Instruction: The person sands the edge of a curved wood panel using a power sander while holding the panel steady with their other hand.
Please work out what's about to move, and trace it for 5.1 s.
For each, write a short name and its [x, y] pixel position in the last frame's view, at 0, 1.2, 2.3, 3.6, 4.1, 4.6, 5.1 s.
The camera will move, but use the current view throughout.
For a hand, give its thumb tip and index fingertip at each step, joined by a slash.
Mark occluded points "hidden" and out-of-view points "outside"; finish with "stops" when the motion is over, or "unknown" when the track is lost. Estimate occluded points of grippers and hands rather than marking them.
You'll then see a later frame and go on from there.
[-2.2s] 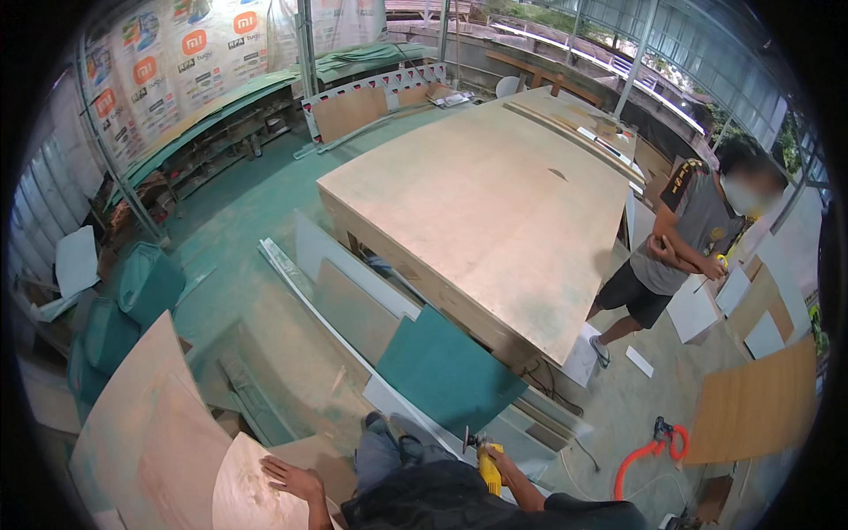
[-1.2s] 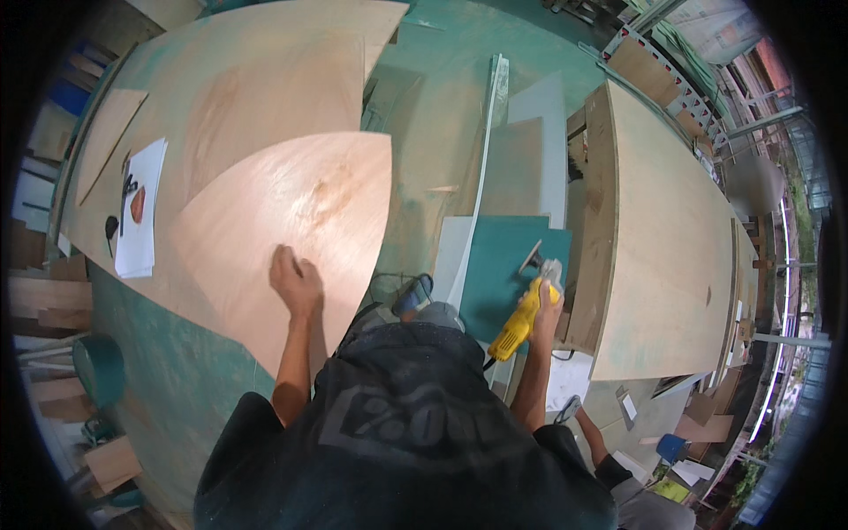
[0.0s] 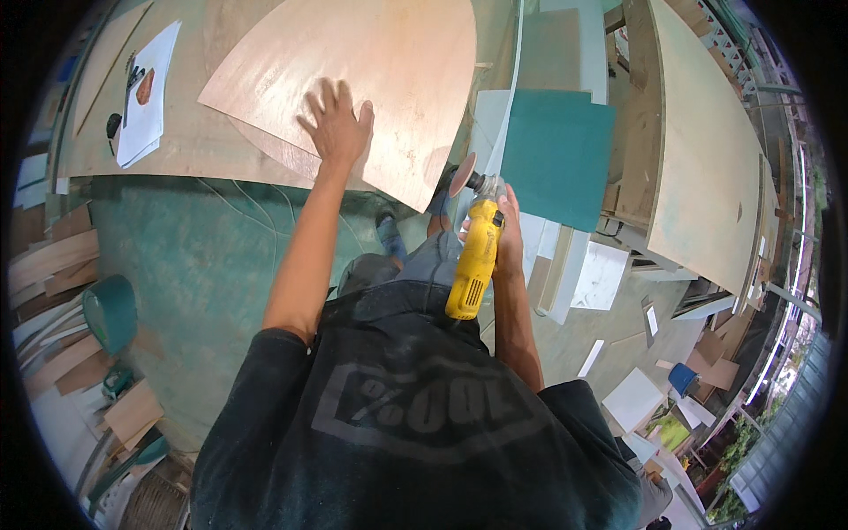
yellow power sander: [480, 238] [461, 265] [462, 264] [469, 250] [475, 239] [470, 259] [463, 264]
left hand: [369, 105]/[337, 80] [381, 160]/[417, 125] [383, 167]/[415, 127] [381, 182]/[412, 130] [378, 179]/[412, 132] [380, 177]/[413, 130] [383, 173]/[415, 129]
right hand: [505, 199]/[503, 186] [482, 220]/[483, 205] [482, 219]/[482, 206] [484, 203]/[483, 191] [488, 192]/[487, 182] [485, 212]/[482, 201] [479, 219]/[479, 206]

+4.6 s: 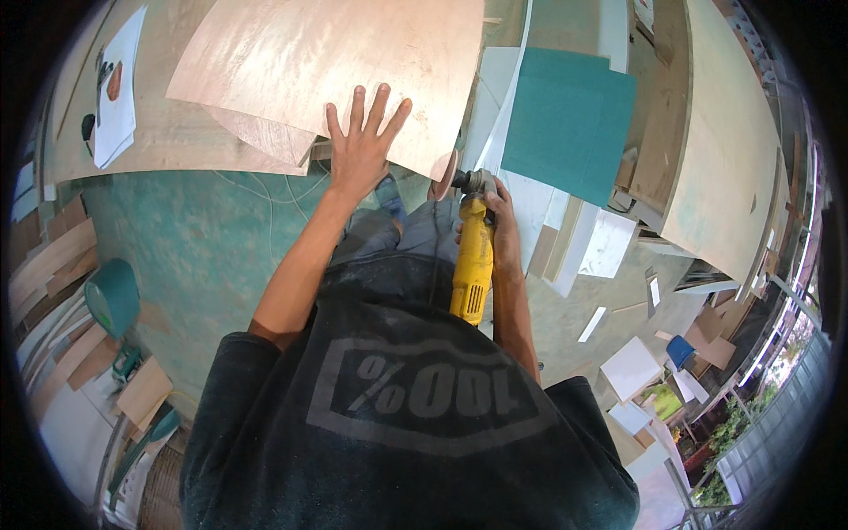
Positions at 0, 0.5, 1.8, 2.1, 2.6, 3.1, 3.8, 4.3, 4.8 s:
yellow power sander: [474, 244] [466, 250] [474, 236] [475, 233] [482, 222] [491, 209] [494, 194] [500, 176] [504, 163]
left hand: [374, 151]/[410, 101] [378, 146]/[412, 99] [375, 153]/[409, 101] [374, 156]/[409, 103] [372, 157]/[408, 104] [373, 158]/[407, 108] [369, 161]/[406, 110] stops
right hand: [492, 195]/[489, 179] [485, 203]/[486, 184] [493, 186]/[492, 168] [494, 184]/[492, 167] [498, 171]/[498, 155] [506, 153]/[503, 140] [507, 140]/[505, 129] [515, 123]/[512, 113] [519, 108]/[515, 102]

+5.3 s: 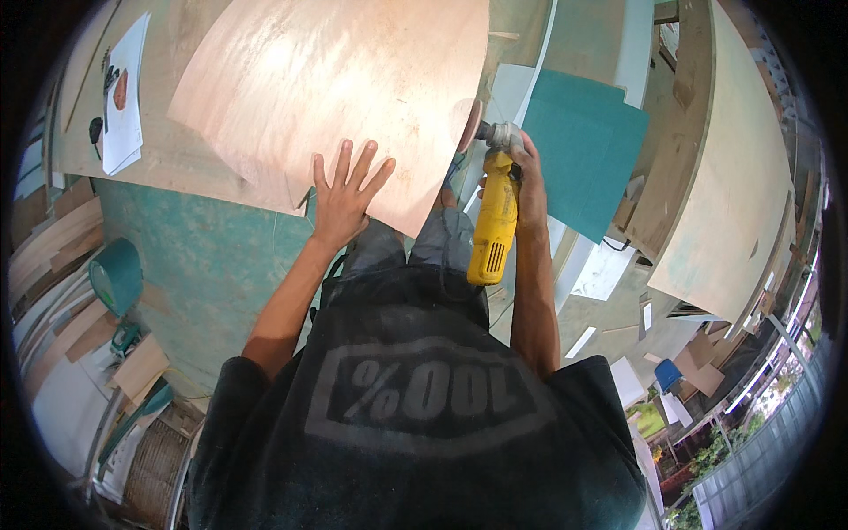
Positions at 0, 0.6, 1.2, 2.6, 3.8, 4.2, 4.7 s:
yellow power sander: [497, 201] [477, 249] [451, 278] [453, 262] [489, 211] [491, 204] [494, 195]
left hand: [356, 202]/[394, 161] [360, 190]/[399, 152] [369, 182]/[402, 143] [364, 186]/[399, 145] [372, 51]/[344, 21] stops
right hand: [518, 151]/[515, 135] [502, 206]/[504, 185] [476, 242]/[483, 214] [475, 225]/[484, 198] [510, 162]/[510, 142] [512, 155]/[512, 135] [514, 144]/[511, 127]

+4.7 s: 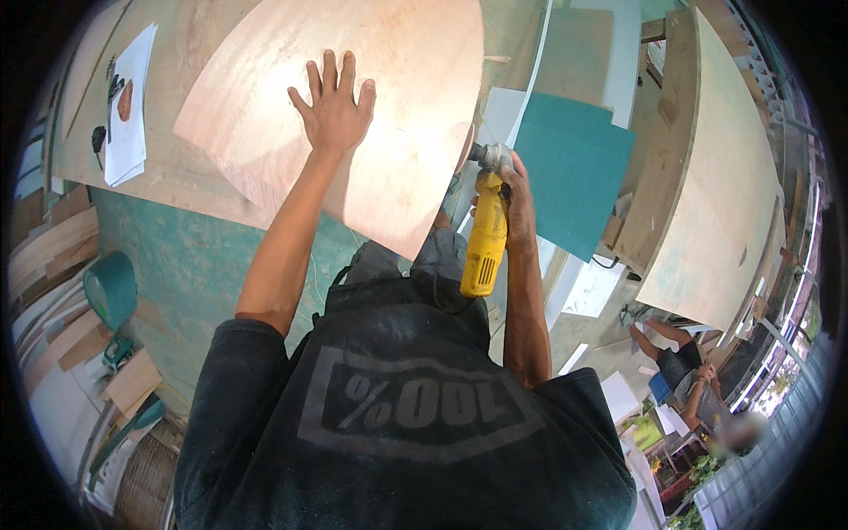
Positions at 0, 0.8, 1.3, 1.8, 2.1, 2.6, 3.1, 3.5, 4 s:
yellow power sander: [488, 219] [503, 191] [514, 156] [528, 149] [522, 193] [474, 220] [463, 215] stops
curved triangular plywood panel: [351, 103] [351, 100] [352, 94] [348, 89] [342, 80] [336, 80] [335, 90] stops
left hand: [371, 83]/[346, 53] [368, 90]/[344, 60] [364, 93]/[341, 64] [360, 96]/[339, 66] [350, 96]/[328, 64] [394, 59]/[375, 33] [400, 59]/[383, 30] stops
right hand: [507, 170]/[503, 153] [517, 139]/[511, 127] [524, 106]/[519, 96] [540, 101]/[535, 86] [547, 148]/[540, 134] [503, 170]/[504, 154] [485, 162]/[490, 145] stops

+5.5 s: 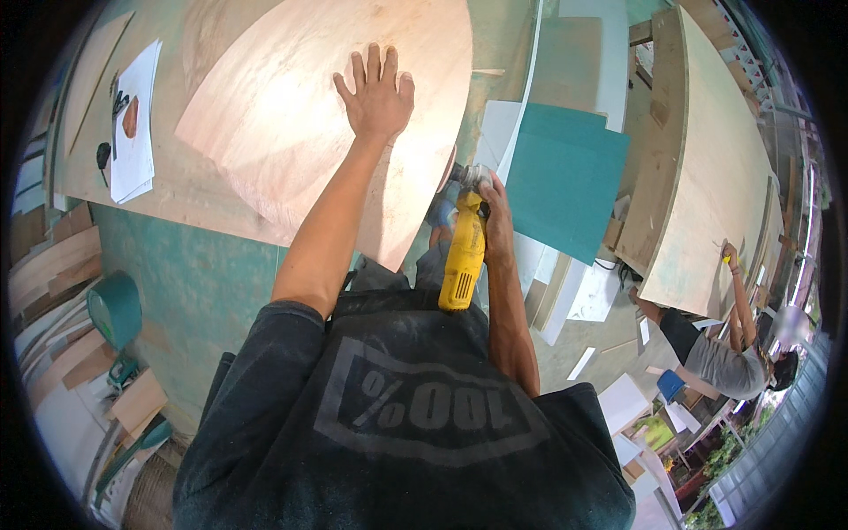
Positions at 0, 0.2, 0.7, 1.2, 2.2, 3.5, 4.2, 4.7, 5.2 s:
yellow power sander: [466, 237] [470, 226] [466, 243] [458, 253] [485, 202] [503, 162] [510, 125] [514, 104] [515, 86]
curved triangular plywood panel: hidden [341, 112] [342, 116] [341, 116] [344, 102] [347, 101] [344, 93] stops
right hand: [485, 183]/[486, 169] [489, 175]/[490, 161] [485, 191]/[487, 177] [481, 202]/[480, 187] [501, 149]/[498, 135] [511, 107]/[503, 100] [513, 72]/[506, 66] [512, 52]/[503, 48] [511, 35]/[501, 36]

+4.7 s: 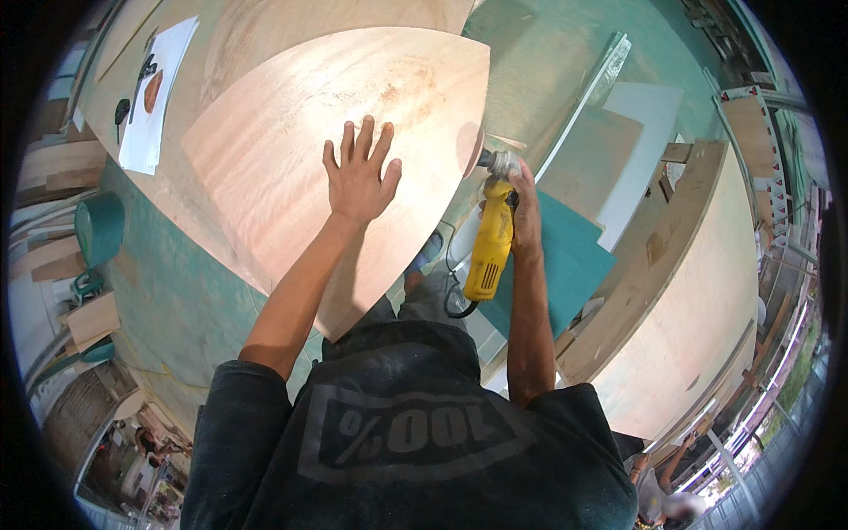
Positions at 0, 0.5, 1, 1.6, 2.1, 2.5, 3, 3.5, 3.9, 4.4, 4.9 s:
yellow power sander: [494, 225] [503, 206] [513, 183] [521, 159] [527, 140] [530, 131] [532, 132] [530, 132] [522, 155] [507, 202] [508, 193]
right hand: [512, 174]/[512, 157] [519, 155]/[516, 142] [526, 128]/[524, 117] [530, 104]/[524, 95] [533, 82]/[528, 78] [535, 75]/[528, 70] [536, 76]/[529, 71] [531, 76]/[527, 69] [529, 101]/[525, 93] [521, 148]/[517, 135] [521, 140]/[519, 126]

